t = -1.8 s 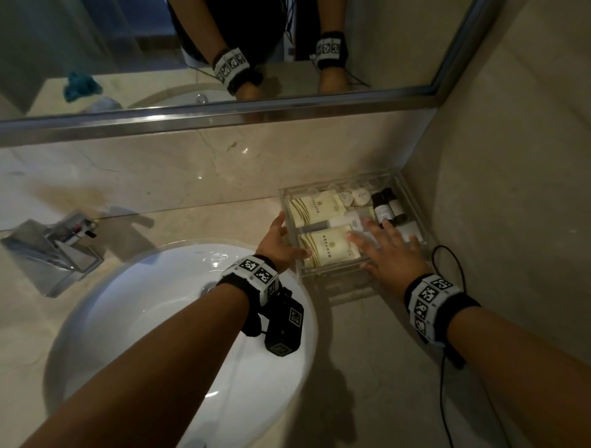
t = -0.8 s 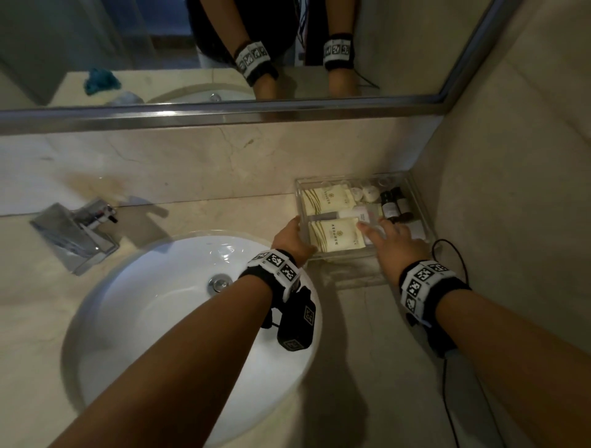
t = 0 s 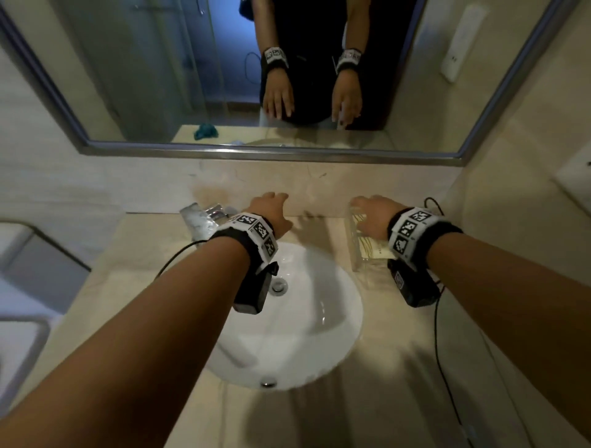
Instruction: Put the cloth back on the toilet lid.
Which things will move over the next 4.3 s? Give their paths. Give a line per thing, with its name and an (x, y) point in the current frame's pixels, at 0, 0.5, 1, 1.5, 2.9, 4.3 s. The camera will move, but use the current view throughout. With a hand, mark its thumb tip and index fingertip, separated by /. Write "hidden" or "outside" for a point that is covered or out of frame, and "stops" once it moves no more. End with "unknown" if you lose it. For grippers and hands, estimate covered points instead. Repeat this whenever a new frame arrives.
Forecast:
blue cloth: (103, 392) (103, 392) (103, 392) (107, 392) (62, 371) outside
left hand: (291, 221)/(285, 192) (93, 307)/(90, 268) (62, 366)/(67, 324) (77, 394)/(100, 360) (14, 362)/(12, 360) outside
right hand: (357, 224)/(352, 201) (179, 290)/(177, 254) (154, 332)/(162, 302) (123, 381)/(135, 354) (94, 348)/(82, 356) outside

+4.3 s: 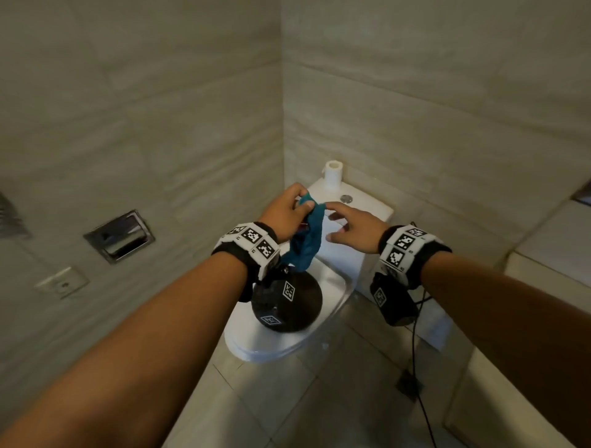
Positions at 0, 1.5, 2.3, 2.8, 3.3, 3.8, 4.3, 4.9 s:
blue cloth: (307, 233) (274, 177) (263, 182) (256, 179) (262, 168) (271, 160) stops
left hand: (312, 200)/(311, 203) (234, 152)/(237, 155) (240, 151)/(239, 152) (252, 153)/(255, 152) (245, 161)/(243, 146) (255, 156)/(254, 145) (254, 165)/(256, 167) (245, 140)/(242, 142)
right hand: (326, 237)/(321, 209) (308, 169)/(308, 168) (276, 154)/(280, 156) (259, 157)/(258, 150) (260, 142)/(258, 137) (279, 130)/(271, 130) (274, 137)/(274, 133) (276, 138)/(280, 138)

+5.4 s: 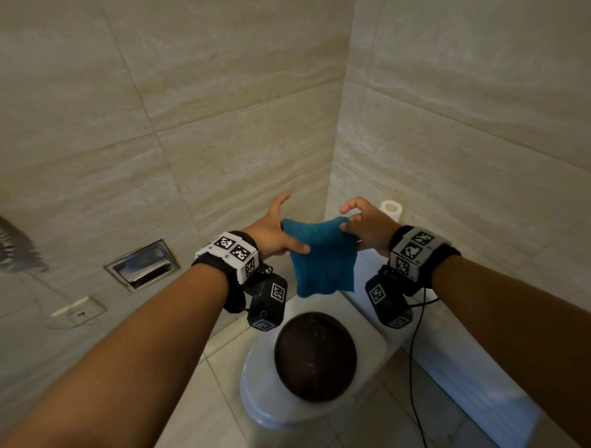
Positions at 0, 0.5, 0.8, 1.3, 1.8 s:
blue cloth: (323, 256) (315, 259) (317, 246) (313, 284) (314, 349)
left hand: (306, 246)/(293, 196) (298, 227)/(296, 227) (298, 253)/(303, 222) (297, 271)/(290, 277) (301, 341)/(297, 331)
right hand: (341, 226)/(340, 214) (333, 236)/(328, 237) (334, 243)/(328, 225) (331, 274)/(335, 278) (325, 341)/(329, 333)

